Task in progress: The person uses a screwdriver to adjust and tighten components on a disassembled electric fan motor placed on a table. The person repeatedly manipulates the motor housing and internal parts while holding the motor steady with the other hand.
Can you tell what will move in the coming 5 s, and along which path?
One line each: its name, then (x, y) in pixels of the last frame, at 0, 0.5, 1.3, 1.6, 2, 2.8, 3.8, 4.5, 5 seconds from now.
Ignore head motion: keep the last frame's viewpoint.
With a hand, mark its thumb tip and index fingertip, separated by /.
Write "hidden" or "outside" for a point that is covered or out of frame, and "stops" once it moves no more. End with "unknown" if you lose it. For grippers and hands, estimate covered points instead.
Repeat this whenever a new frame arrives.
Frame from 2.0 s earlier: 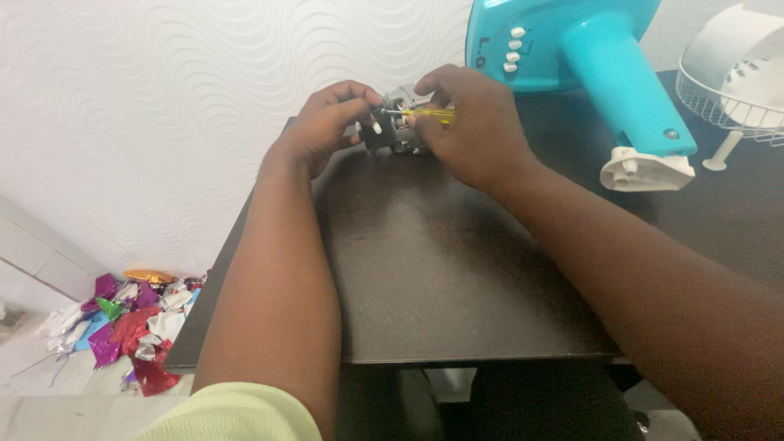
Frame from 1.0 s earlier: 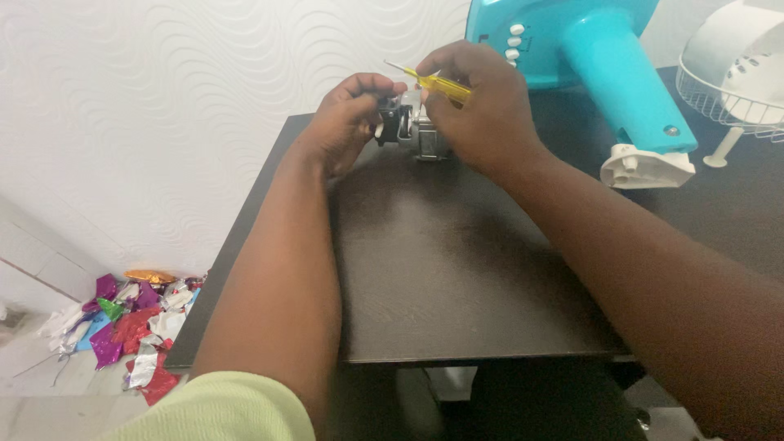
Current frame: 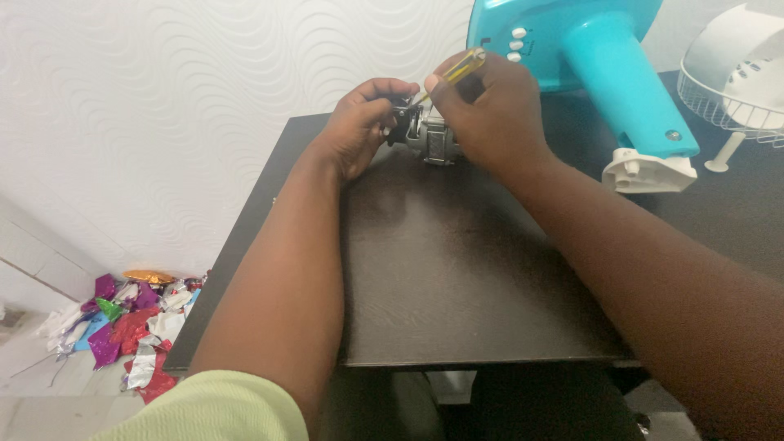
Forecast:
left hand: (395, 117)/(413, 90) (395, 114)/(413, 89) (402, 119)/(413, 91) (409, 103)/(400, 91) (410, 106)/(401, 105) (413, 102)/(402, 122) (410, 103)/(401, 108) (408, 106)/(402, 107) (408, 101)/(395, 105)

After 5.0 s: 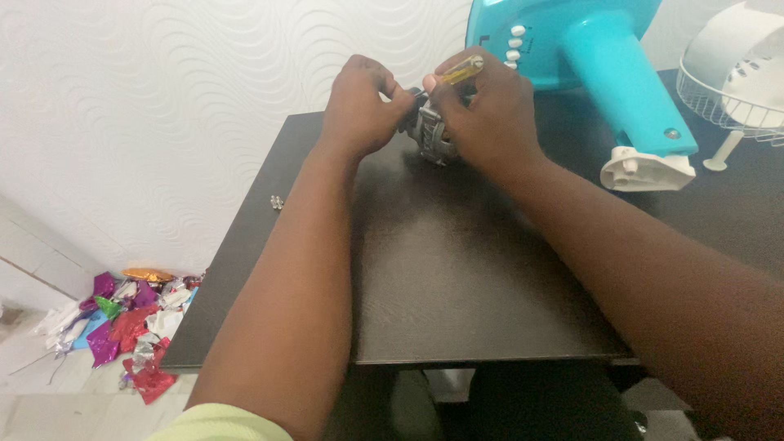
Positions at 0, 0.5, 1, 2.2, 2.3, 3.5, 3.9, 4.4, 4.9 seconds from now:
yellow-handled screwdriver: (454, 75) (455, 75) (454, 77) (462, 76) (461, 78) (428, 105) stops
metal fan motor with black gearbox: (429, 129) (430, 129) (429, 131) (422, 128) (421, 129) (393, 118) stops
left hand: (406, 97)/(392, 101) (407, 105)/(398, 105) (410, 96)/(391, 112) (391, 90)/(403, 105) (392, 84)/(404, 113) (355, 87)/(376, 111) (356, 92)/(364, 117) (353, 92)/(348, 109) (368, 116)/(360, 105)
right hand: (431, 80)/(444, 79) (432, 79)/(443, 76) (429, 81)/(442, 78) (443, 81)/(448, 74) (442, 83)/(445, 76) (413, 108)/(412, 95) (418, 114)/(417, 99) stops

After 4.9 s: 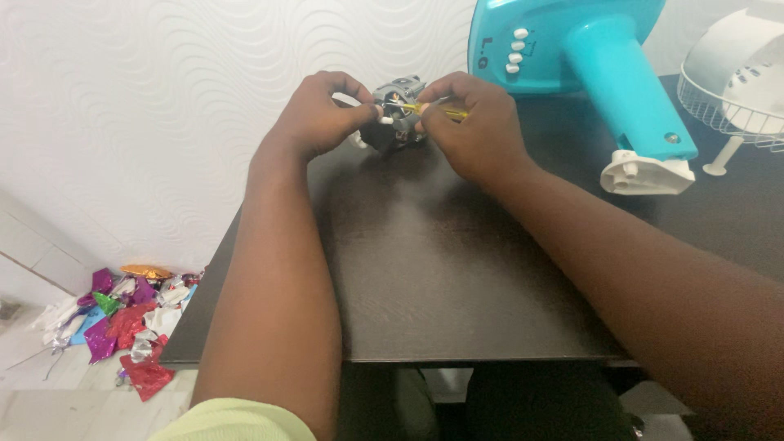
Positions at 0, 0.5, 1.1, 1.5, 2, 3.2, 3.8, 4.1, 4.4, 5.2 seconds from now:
yellow-handled screwdriver: (430, 109) (424, 111) (427, 111) (433, 110) (416, 113) (423, 111) (412, 113) stops
left hand: (373, 116)/(364, 105) (376, 102)/(373, 104) (368, 104)/(376, 104) (371, 103)/(373, 100) (384, 135)/(381, 103) (381, 125)/(366, 96) (383, 124)/(368, 104) (385, 127)/(365, 100) (382, 123)/(364, 100) (381, 124)/(373, 119)
right hand: (429, 113)/(426, 101) (435, 100)/(435, 100) (438, 98)/(436, 105) (427, 116)/(428, 103) (423, 103)/(432, 98) (421, 120)/(427, 101) (420, 114)/(428, 115) (420, 106)/(426, 106) (420, 110)/(427, 106) (423, 101)/(428, 95)

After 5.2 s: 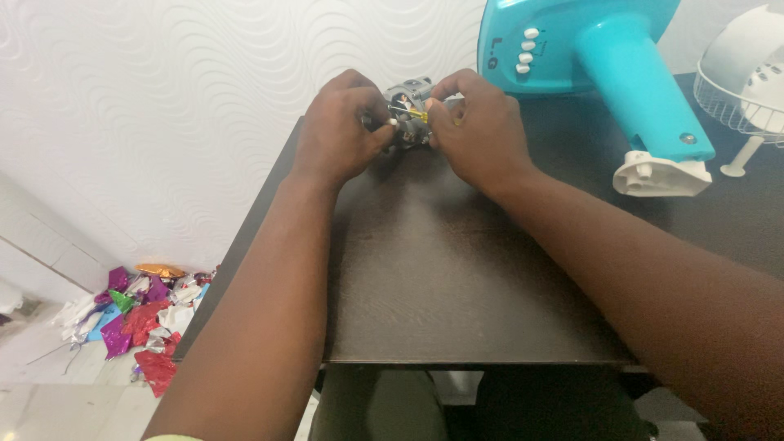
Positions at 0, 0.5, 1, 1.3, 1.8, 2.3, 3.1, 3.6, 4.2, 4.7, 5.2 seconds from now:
left hand: (390, 126)/(381, 122) (388, 127)/(382, 126) (387, 127)/(382, 124) (387, 128)/(382, 123) (388, 128)/(382, 122) (389, 123)/(374, 106) (386, 127)/(371, 104) (389, 128)/(374, 107) (385, 124)/(380, 120) stops
right hand: (432, 103)/(437, 98) (423, 118)/(429, 92) (424, 120)/(425, 84) (428, 110)/(435, 92) (425, 108)/(432, 92) (417, 123)/(424, 96) (416, 118)/(425, 106) (414, 117)/(423, 107) (419, 108)/(426, 98) (419, 104)/(426, 90) (419, 106)/(431, 84)

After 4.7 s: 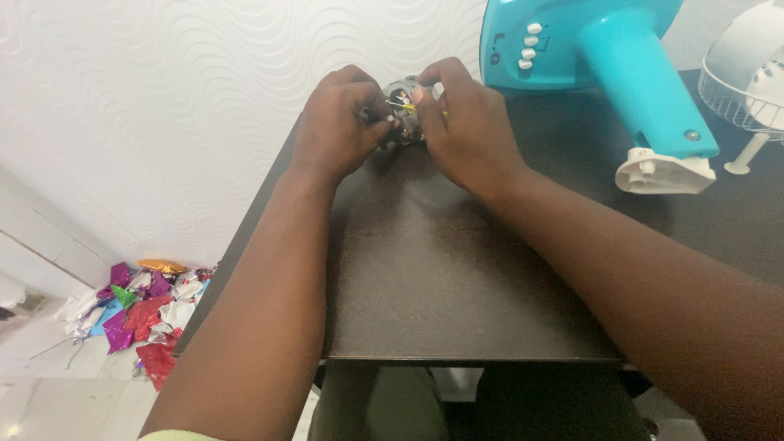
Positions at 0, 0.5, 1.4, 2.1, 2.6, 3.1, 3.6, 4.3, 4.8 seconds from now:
yellow-handled screwdriver: (412, 108) (411, 107) (421, 109) (407, 106) (428, 111) (427, 110) (426, 111) (421, 112) (420, 113)
left hand: (390, 120)/(381, 116) (387, 122)/(380, 116) (387, 120)/(382, 116) (387, 121)/(381, 117) (389, 122)/(381, 114) (390, 152)/(374, 89) (387, 145)/(374, 91) stops
right hand: (421, 100)/(428, 85) (421, 101)/(433, 79) (421, 116)/(422, 61) (411, 96)/(429, 59) (416, 108)/(427, 64) (419, 109)/(432, 69) (417, 109)/(430, 71) (416, 120)/(419, 75) (425, 120)/(410, 84)

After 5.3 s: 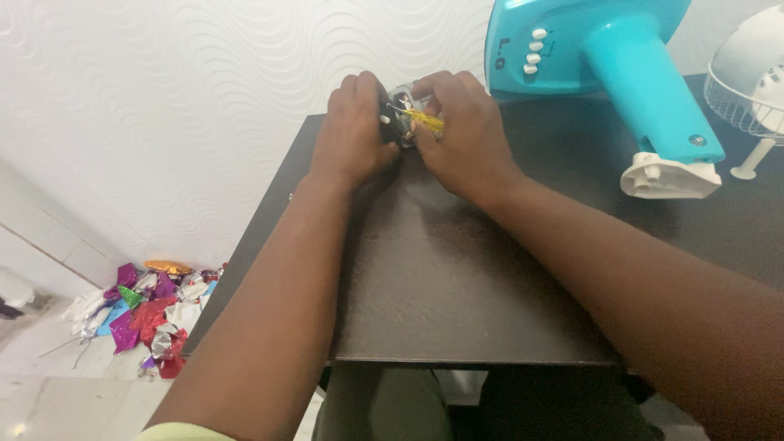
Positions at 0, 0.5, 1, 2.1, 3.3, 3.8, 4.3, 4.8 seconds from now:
left hand: (392, 144)/(378, 95) (394, 149)/(379, 105) (390, 143)/(368, 102) (386, 147)/(361, 106) (394, 148)/(372, 104) (393, 146)/(375, 102) stops
right hand: (420, 125)/(420, 93) (417, 121)/(425, 94) (419, 123)/(426, 95) (417, 121)/(427, 97) (411, 111)/(421, 77) (422, 108)/(427, 83) (416, 116)/(421, 67) (420, 124)/(423, 75)

